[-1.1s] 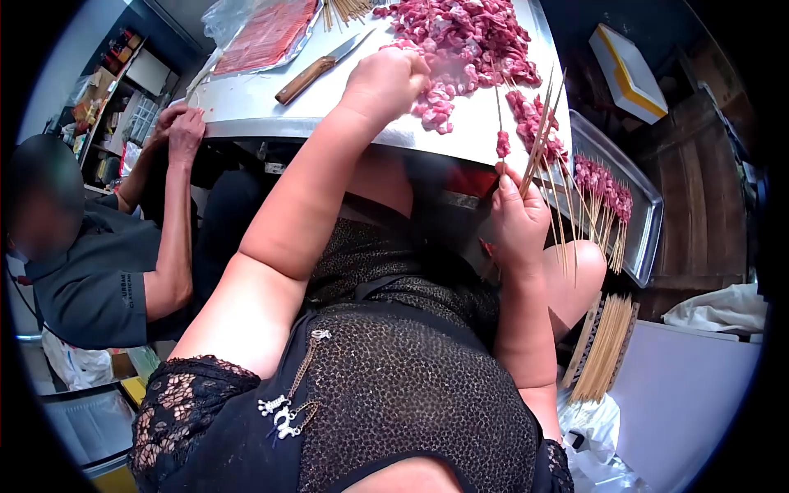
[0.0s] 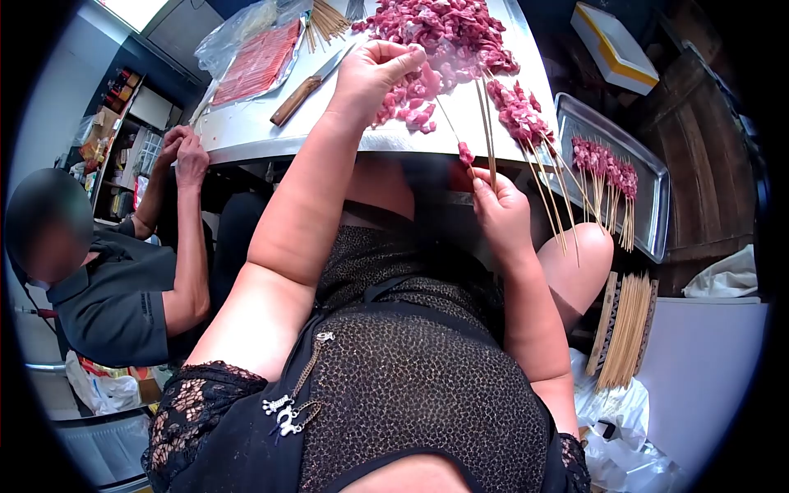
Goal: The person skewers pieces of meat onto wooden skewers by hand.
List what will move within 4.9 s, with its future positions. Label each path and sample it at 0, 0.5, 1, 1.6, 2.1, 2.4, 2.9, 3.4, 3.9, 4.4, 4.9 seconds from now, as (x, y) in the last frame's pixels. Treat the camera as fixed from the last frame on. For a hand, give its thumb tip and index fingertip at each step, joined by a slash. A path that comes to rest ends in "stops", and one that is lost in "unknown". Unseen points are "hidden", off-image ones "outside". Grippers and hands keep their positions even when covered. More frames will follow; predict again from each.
wooden skewer with meat: (464, 149) (479, 146) (475, 147) (468, 154) (476, 155) (473, 155) (472, 151) (473, 155) (465, 156) stops
small bunch of bare wooden skewers: (488, 136) (506, 136) (503, 137) (496, 141) (503, 143) (499, 142) (502, 139) (496, 142) stops
piece of raw pink meat: hidden hidden hidden (429, 83) (438, 85) (441, 89) (443, 79) (445, 80) (451, 105) (436, 107) (438, 109)
left hand: (419, 56)/(412, 55) (426, 73)/(422, 69) (390, 94)/(367, 104) (423, 72)/(439, 77) (437, 82)/(452, 85) (437, 88)/(455, 90) (439, 82)/(454, 78) (439, 76)/(455, 83) (443, 96)/(459, 99) (412, 78)/(435, 78) (419, 86)/(439, 85)

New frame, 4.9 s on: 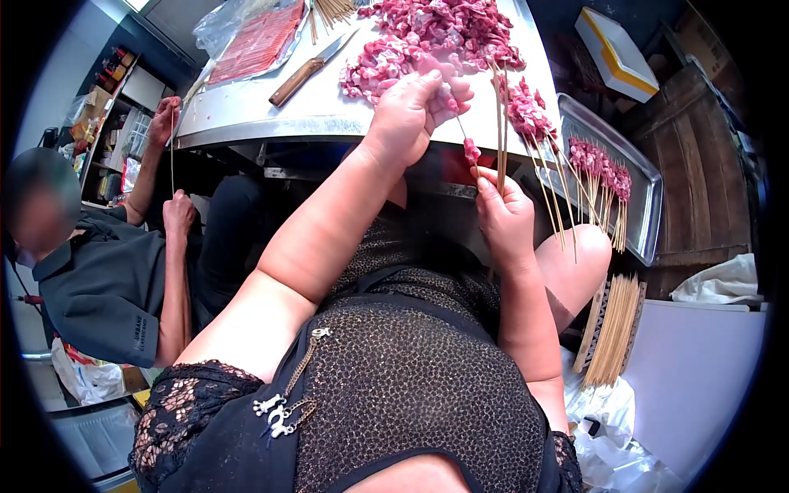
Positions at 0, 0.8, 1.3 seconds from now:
left hand: (432, 74)/(451, 74) (425, 72)/(443, 74) (428, 90)/(448, 89)

